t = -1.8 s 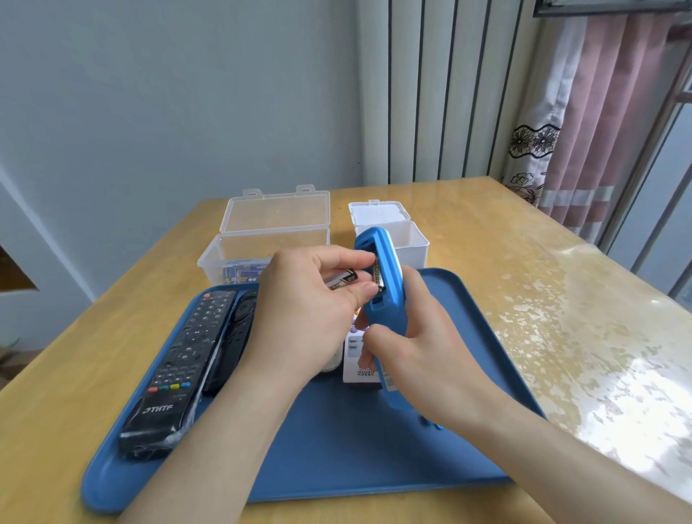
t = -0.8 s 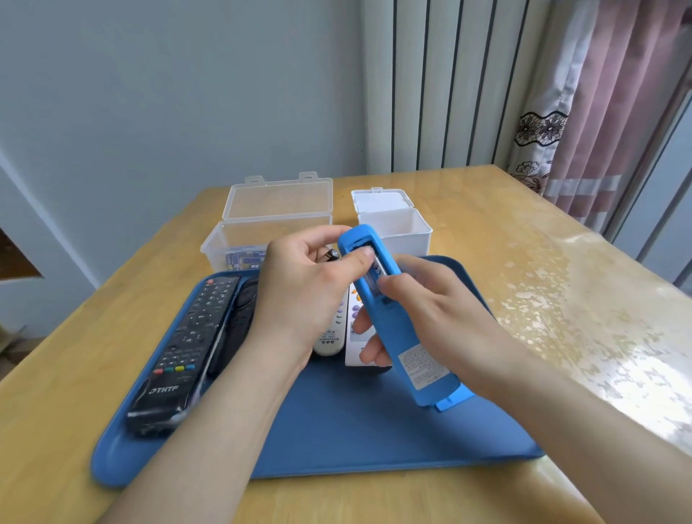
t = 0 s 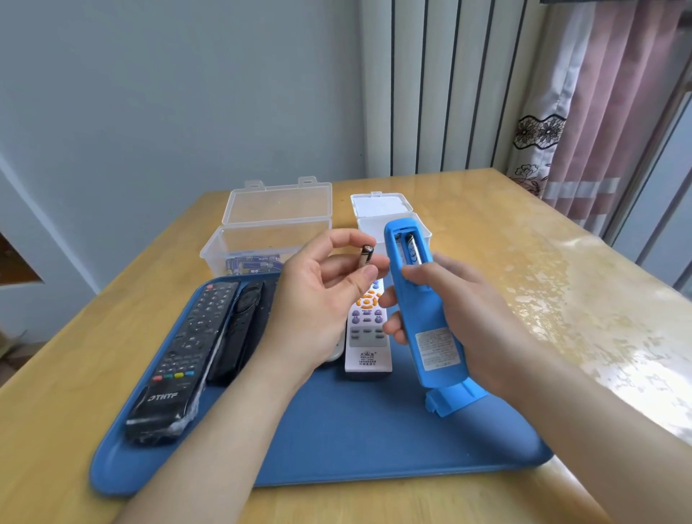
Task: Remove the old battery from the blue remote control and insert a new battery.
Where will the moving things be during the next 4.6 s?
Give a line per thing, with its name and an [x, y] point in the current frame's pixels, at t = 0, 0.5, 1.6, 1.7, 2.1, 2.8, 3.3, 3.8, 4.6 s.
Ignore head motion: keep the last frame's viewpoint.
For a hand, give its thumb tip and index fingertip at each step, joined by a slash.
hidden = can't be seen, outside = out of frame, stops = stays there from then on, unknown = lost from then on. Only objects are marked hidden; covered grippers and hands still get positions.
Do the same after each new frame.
blue remote control: [424, 307] [429, 299] [410, 300] [413, 298] [418, 316] [471, 293] [469, 303] [450, 301] [434, 325]
blue battery cover: [456, 398] [456, 398] [456, 398] [456, 398] [456, 398] [456, 398] [474, 363] [399, 280] [419, 292]
black and silver battery: [413, 250] [427, 248] [406, 257] [409, 255] [403, 247] [455, 245] [449, 255] [441, 249] hidden
black and silver battery: [365, 256] [376, 270] [394, 247] [399, 256] [392, 250] [445, 247] [439, 258] [429, 251] hidden
left hand: [372, 267]/[374, 246] [380, 278]/[382, 259] [385, 248]/[383, 224] [383, 253]/[388, 231] [384, 235]/[375, 215] [458, 342]/[431, 346] [456, 343]/[433, 357] [386, 263]/[367, 256] [386, 256]/[396, 248]
right hand: [399, 269]/[387, 270] [382, 281]/[386, 275] [381, 300]/[379, 275] [385, 298]/[394, 286] [390, 254]/[369, 267] [457, 257]/[442, 253] [438, 262]/[432, 268] [403, 286]/[407, 264] [417, 233]/[369, 287]

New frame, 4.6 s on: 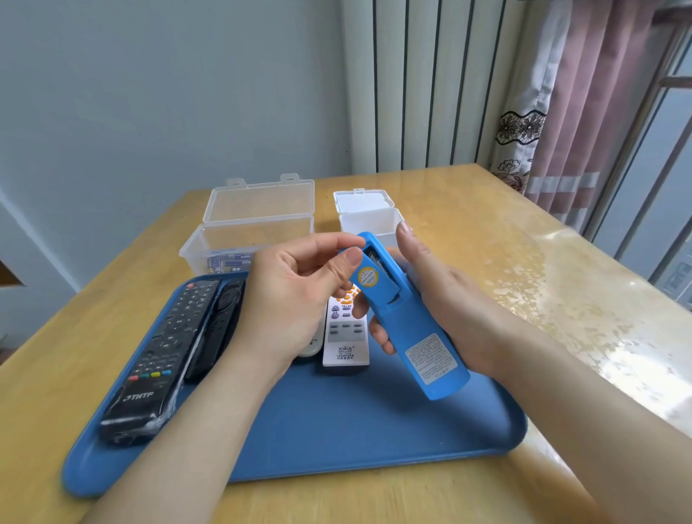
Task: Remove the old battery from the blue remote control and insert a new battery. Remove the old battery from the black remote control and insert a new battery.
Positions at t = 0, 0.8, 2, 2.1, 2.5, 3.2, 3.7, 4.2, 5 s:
blue remote control: [408, 318] [397, 308] [402, 295] [400, 296] [396, 300] [387, 311] [378, 272] [438, 297] [429, 270]
blue battery cover: [374, 282] [353, 251] [392, 253] [389, 248] [384, 253] [351, 261] hidden hidden hidden
black remote with white button face: [346, 322] [346, 322] [346, 322] [346, 322] [346, 322] [346, 322] [346, 322] [346, 322] [355, 286]
left hand: [360, 250]/[368, 242] [352, 252]/[332, 247] [393, 282]/[385, 240] [388, 273]/[380, 234] [382, 277]/[374, 242] [363, 268]/[349, 223] [387, 280]/[382, 253] [390, 318]/[399, 306] [346, 339]/[358, 307]
right hand: [389, 227]/[345, 282] [387, 233]/[353, 272] [396, 239]/[372, 249] [396, 241]/[368, 255] [391, 241]/[361, 244] [356, 284]/[337, 281] [410, 267]/[387, 254] [430, 276]/[429, 255] [405, 296]/[413, 291]

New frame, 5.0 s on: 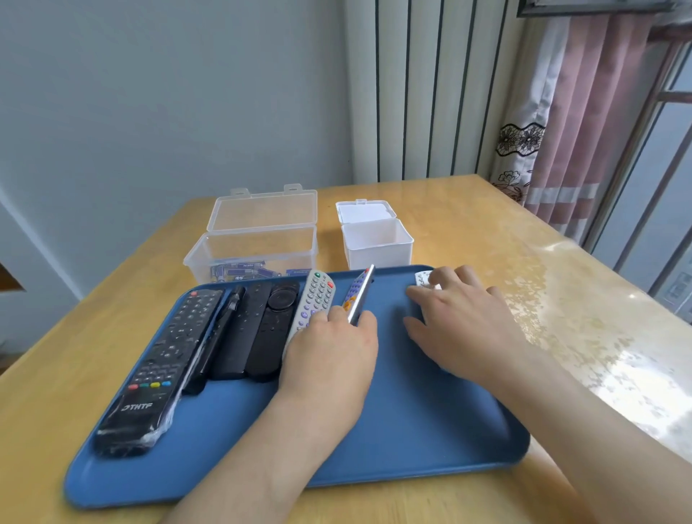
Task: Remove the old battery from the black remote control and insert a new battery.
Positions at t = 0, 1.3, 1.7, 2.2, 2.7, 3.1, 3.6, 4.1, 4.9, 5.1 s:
black remote with white button face: [358, 297] [364, 250] [358, 258] [376, 257] [400, 244] [379, 243] [367, 250] [374, 245] [370, 233] [380, 226]
black battery cover: hidden [379, 302] [373, 313] [421, 373] [469, 435] stops
dark purple battery: hidden hidden hidden hidden [421, 271] [404, 280] [393, 293] [392, 288] [377, 292] [377, 284]
dark purple battery: hidden hidden hidden hidden [409, 273] [393, 283] [384, 296] [381, 289] [367, 285] [366, 281]
left hand: [349, 349]/[361, 318] [365, 261]/[388, 254] [357, 262]/[370, 237] [384, 281]/[382, 256] [436, 388]/[451, 378] [387, 291]/[382, 262] [378, 310]/[383, 264] [378, 304]/[387, 261] [369, 279]/[368, 250] [363, 284]/[372, 257]
right hand: [408, 308]/[415, 302] [368, 262]/[345, 265] [350, 293]/[342, 266] [390, 264]/[368, 267] [412, 255]/[393, 249] [401, 249]/[360, 254] [393, 251]/[357, 270] [394, 257]/[358, 248] [383, 268]/[350, 258] [382, 270]/[349, 256]

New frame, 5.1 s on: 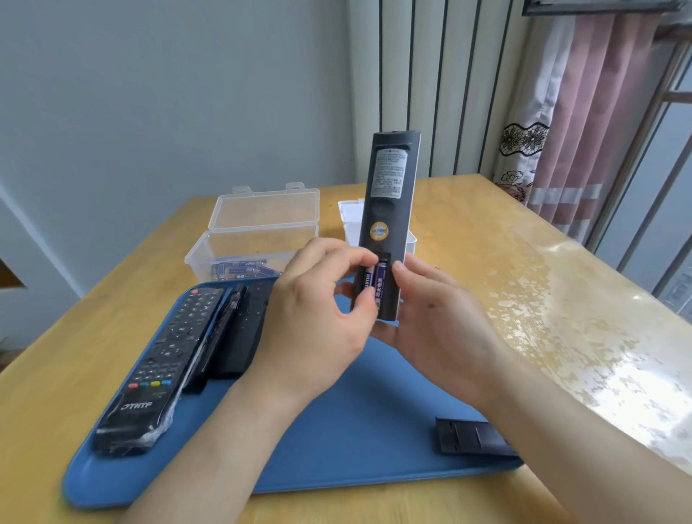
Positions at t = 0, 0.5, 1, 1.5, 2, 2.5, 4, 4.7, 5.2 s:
black remote with white button face: [384, 225] [375, 245] [374, 248] [375, 254] [377, 239] [416, 237] [411, 252] [423, 244] [358, 245]
dark purple battery: [379, 283] [387, 284] [388, 288] [396, 294] [366, 291] [339, 287] hidden [380, 240] [380, 240]
dark purple battery: [369, 280] [374, 287] [378, 292] [369, 292] [360, 293] [387, 287] hidden [385, 245] [385, 245]
left hand: [366, 283]/[375, 256] [382, 297]/[379, 258] [385, 302]/[393, 272] [400, 296]/[401, 271] [321, 269]/[337, 260] [380, 291]/[382, 271] [370, 279]/[401, 270] [348, 208]/[375, 207] [268, 245]/[269, 271]
right hand: [385, 269]/[352, 255] [391, 259]/[358, 275] [396, 264]/[370, 289] [394, 265]/[363, 280] [367, 286]/[349, 260] [388, 288]/[366, 255] [392, 274]/[386, 262] [417, 266]/[411, 254] [358, 273]/[349, 248]

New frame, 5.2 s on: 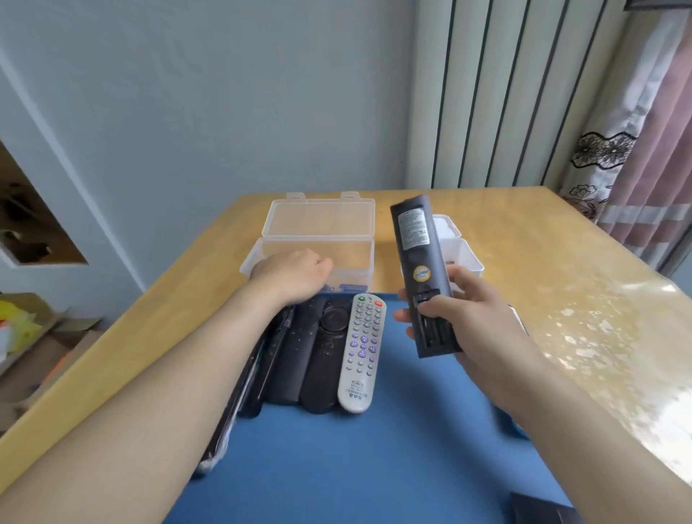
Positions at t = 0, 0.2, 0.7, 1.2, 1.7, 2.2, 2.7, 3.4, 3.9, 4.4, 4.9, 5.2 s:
black remote with white button face: [425, 277] [403, 292] [416, 300] [416, 303] [416, 303] [422, 300] [434, 283] [445, 294] [467, 306] [453, 319] [448, 316] [465, 300]
blue and yellow battery: hidden hidden hidden hidden hidden hidden [355, 231] [408, 321] [426, 330] [422, 317] [412, 320] [445, 352]
blue and yellow battery: hidden hidden hidden hidden hidden hidden [351, 247] [402, 334] [381, 357] [376, 337] [375, 338] hidden
left hand: [323, 261]/[320, 285] [335, 258]/[327, 287] [344, 262]/[332, 290] [373, 255]/[357, 278] [363, 259]/[360, 283] [347, 277]/[351, 274] [355, 243]/[352, 249] [408, 306]/[409, 306] [426, 336]/[425, 321] [443, 333]/[428, 295] [432, 339]/[428, 290] [454, 355]/[457, 330]
right hand: [423, 307]/[414, 278] [406, 318]/[394, 289] [413, 317]/[400, 297] [415, 317]/[402, 297] [414, 318]/[400, 300] [421, 314]/[405, 296] [420, 301]/[411, 279] [413, 333]/[420, 292] [433, 321]/[430, 307] [426, 343]/[408, 312] [437, 308]/[414, 310] [480, 283]/[429, 292]

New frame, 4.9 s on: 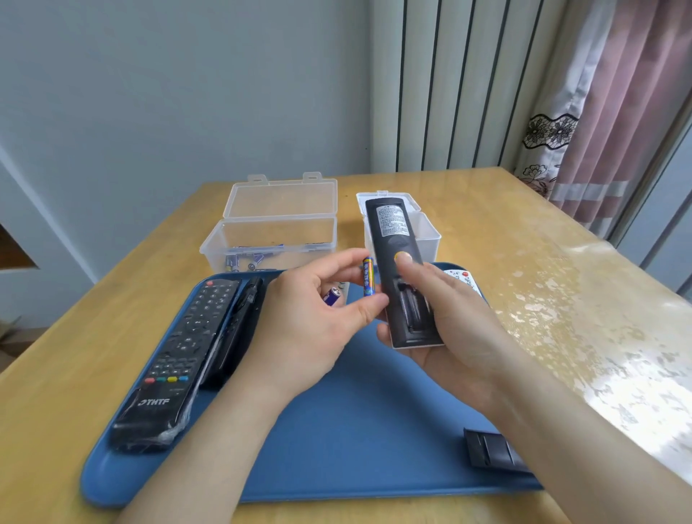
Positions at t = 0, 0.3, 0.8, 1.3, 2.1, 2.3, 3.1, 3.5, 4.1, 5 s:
black remote with white button face: [402, 272] [418, 258] [425, 256] [421, 251] [418, 261] [419, 261] [404, 260] [402, 259] [403, 255] [405, 264]
blue and yellow battery: [368, 277] [400, 305] [421, 305] [417, 293] [419, 303] [420, 304] [410, 310] [407, 311] [407, 302] [409, 321]
blue and yellow battery: [332, 296] hidden hidden hidden [350, 308] [362, 307] [360, 309] [390, 299] [394, 298] [396, 306]
left hand: [387, 294]/[381, 246] [407, 306]/[410, 284] [433, 322]/[431, 286] [424, 315]/[421, 284] [351, 334]/[356, 271] [366, 329]/[366, 264] [381, 261]/[381, 266] [394, 272]/[375, 268] [411, 301]/[399, 276] [420, 299]/[393, 294]
right hand: [390, 264]/[371, 271] [430, 239]/[386, 254] [438, 238]/[398, 258] [425, 240]/[390, 253] [409, 282]/[388, 267] [408, 285]/[391, 274] [393, 281]/[371, 263] [392, 280]/[374, 268] [402, 269]/[369, 260] [383, 291]/[369, 267]

